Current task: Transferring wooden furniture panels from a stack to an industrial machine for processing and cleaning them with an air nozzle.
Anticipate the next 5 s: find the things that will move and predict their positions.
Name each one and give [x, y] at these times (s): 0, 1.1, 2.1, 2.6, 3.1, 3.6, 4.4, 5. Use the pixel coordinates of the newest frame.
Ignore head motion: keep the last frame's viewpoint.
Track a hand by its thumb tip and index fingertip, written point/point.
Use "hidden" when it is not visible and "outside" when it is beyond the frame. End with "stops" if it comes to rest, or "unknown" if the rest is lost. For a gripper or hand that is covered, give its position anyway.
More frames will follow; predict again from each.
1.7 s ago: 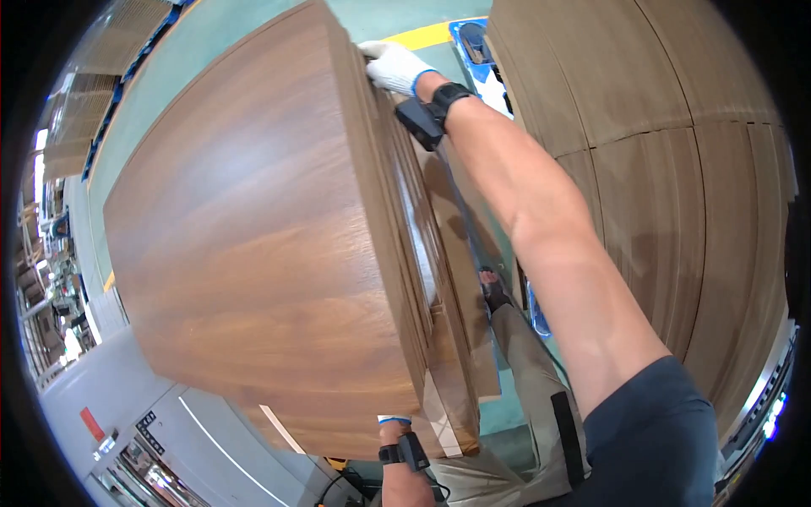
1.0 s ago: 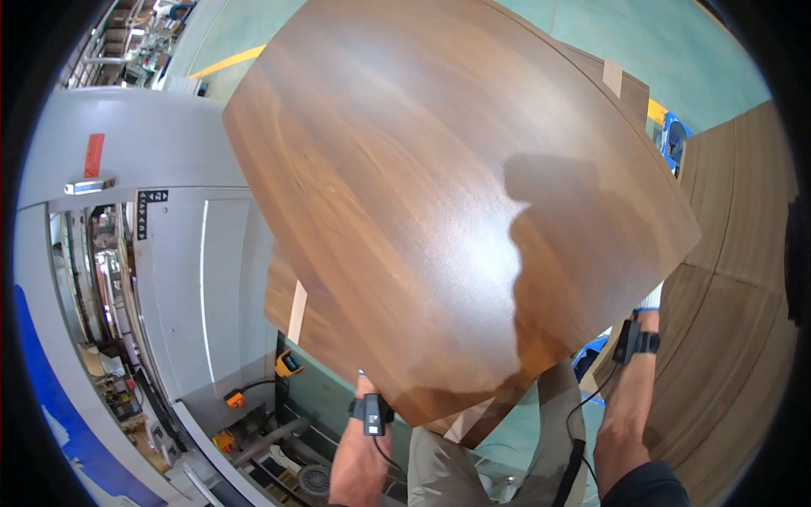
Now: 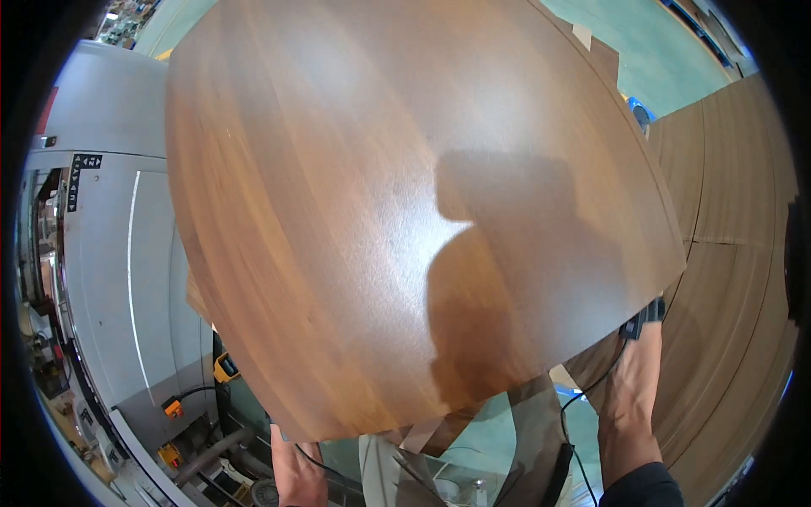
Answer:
small stack of brown wooden panels: hidden hidden [333, 179] [332, 204] [355, 269] [355, 283] [184, 506] [184, 506]

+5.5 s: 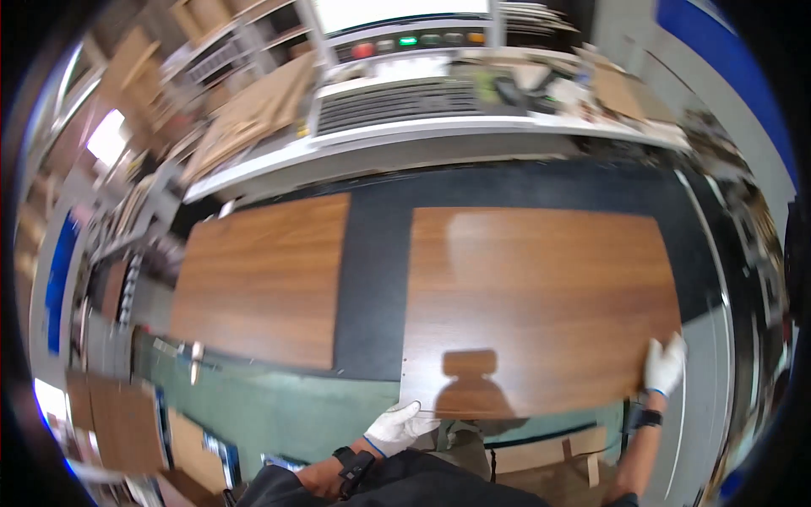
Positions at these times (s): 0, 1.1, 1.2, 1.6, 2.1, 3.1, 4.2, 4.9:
brown wooden panel: hidden hidden hidden hidden outside outside [653, 335] [662, 246]
brown wooden panel: [539, 311] [253, 289] [243, 295] [254, 275] hidden hidden [258, 269] [258, 269]
left hand: [414, 402]/[427, 395] [225, 342]/[234, 354] [215, 350]/[224, 356] [221, 334]/[228, 340] [483, 436]/[475, 438] [547, 421]/[533, 435] [546, 300]/[555, 282] [563, 264]/[547, 253]
right hand: [659, 342]/[675, 333] [388, 319]/[403, 325] [368, 324]/[391, 328] [340, 332]/[359, 333] outside outside [658, 409]/[667, 392] [685, 330]/[684, 331]

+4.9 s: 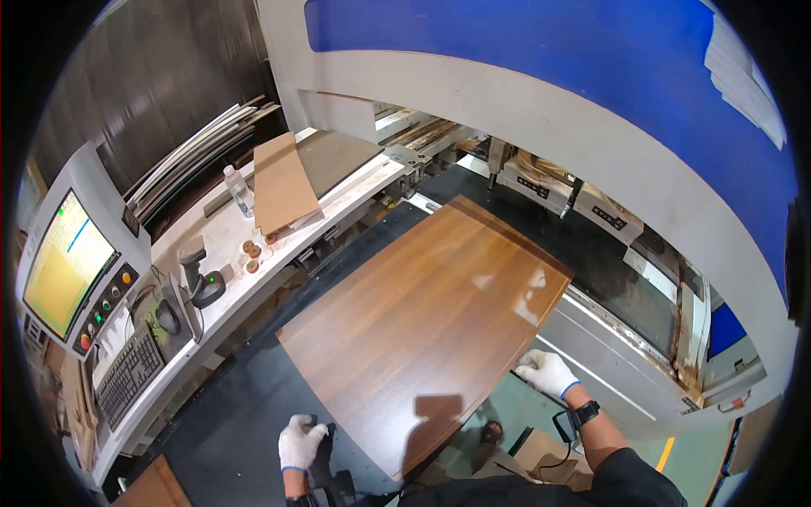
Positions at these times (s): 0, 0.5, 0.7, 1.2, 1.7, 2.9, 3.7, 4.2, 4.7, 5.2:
brown wooden panel: [424, 323] [438, 278] [440, 261] [456, 252] [445, 258] [488, 260] hidden hidden [484, 244] [484, 244]
left hand: [323, 428]/[307, 423] [405, 435]/[368, 417] [402, 418]/[363, 402] [417, 396]/[383, 380] [422, 395]/[392, 380] [406, 399]/[373, 383] [439, 414]/[438, 399] [433, 426]/[440, 409] [492, 418]/[491, 403] outside
right hand: [517, 373]/[522, 365] [483, 351]/[466, 321] [474, 335]/[456, 305] [487, 312]/[470, 285] [492, 310]/[478, 281] [493, 305]/[488, 284] [465, 363]/[465, 369] [470, 384]/[469, 388] [506, 478]/[506, 481] [443, 471]/[448, 470]

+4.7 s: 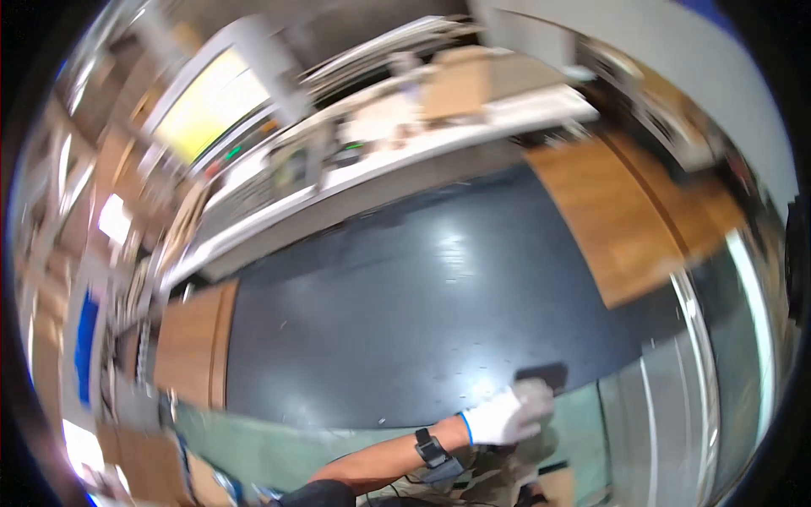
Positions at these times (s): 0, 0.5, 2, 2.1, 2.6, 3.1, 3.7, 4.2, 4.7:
brown wooden panel: [188, 345] [188, 345] [188, 345] [188, 345] [188, 345] [188, 345] [191, 349] [196, 344] [205, 345]
left hand: [539, 424]/[551, 407] [301, 456]/[305, 449] [521, 407]/[536, 389] [536, 410]/[546, 393] [360, 475]/[361, 464] [206, 460]/[206, 451] [150, 405]/[150, 404] [171, 364]/[173, 366] [175, 365]/[176, 365]
right hand: [507, 488]/[504, 490] [461, 440]/[467, 443] [578, 505]/outside [583, 499]/[582, 505] [405, 471]/[406, 467] [259, 388]/[268, 376] [249, 354]/[257, 341] [252, 348]/[267, 341] [254, 341]/[267, 345]

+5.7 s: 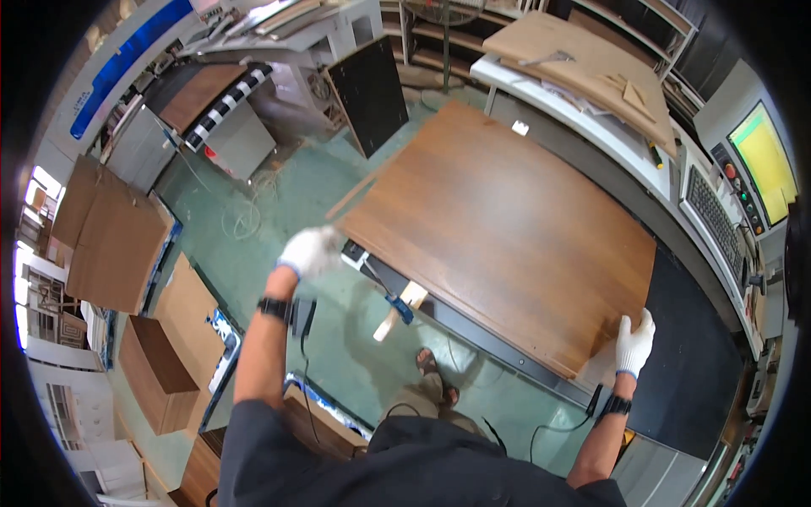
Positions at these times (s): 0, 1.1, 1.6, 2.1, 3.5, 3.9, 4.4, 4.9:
blue air nozzle gun: [399, 308] [450, 221] [502, 274] [668, 392] [477, 312] hidden hidden hidden
left hand: [339, 268]/[339, 242] [354, 246]/[369, 248] [290, 332]/[291, 335] [300, 357]/[301, 357] [269, 392]/[268, 390] [248, 351]/[250, 353] [192, 319]/[196, 323] [193, 302]/[193, 304]
right hand: [625, 318]/[641, 309] [444, 238]/[449, 226] [525, 274]/[535, 263] [667, 418]/[674, 409] [440, 348]/[443, 353] [354, 319]/[364, 320] [192, 151]/[201, 151] [200, 135]/[210, 132]

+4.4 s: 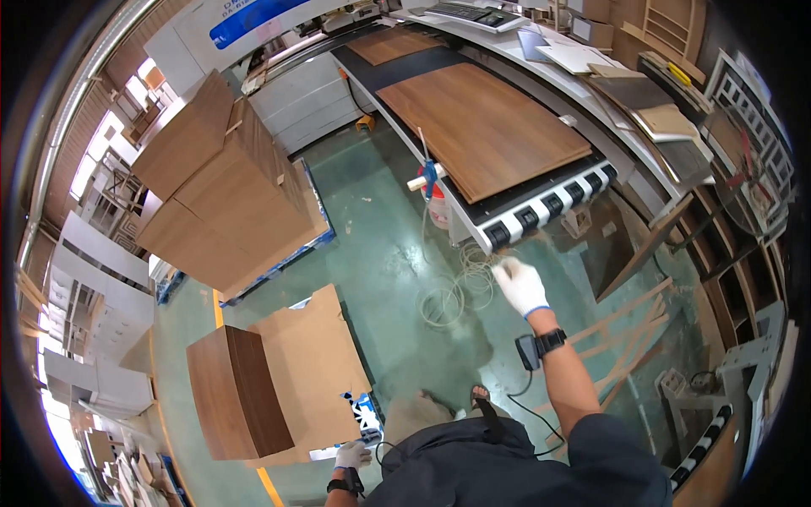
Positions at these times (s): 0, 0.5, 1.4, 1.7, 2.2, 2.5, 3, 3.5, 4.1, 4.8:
brown wooden panel: [393, 44] [393, 44] [393, 44] [393, 44] [379, 40] [370, 46] [372, 50] [413, 84] [361, 52] hidden
left hand: [362, 444]/[362, 444] [350, 395]/[347, 394] [366, 96]/[364, 94] [350, 107]/[352, 112] [347, 87]/[355, 98] [338, 81]/[347, 86] [348, 81]/[356, 85] [374, 100]/[375, 110] [284, 105]/[289, 111] [249, 132]/[255, 135]
right hand: [495, 268]/[502, 267] [487, 215]/[509, 224] [455, 270]/[446, 279] [371, 135]/[377, 141] [374, 68]/[384, 60] [330, 85]/[337, 84] [374, 74]/[380, 80] [472, 136]/[478, 144] [345, 86]/[350, 77] [206, 95]/[200, 94]

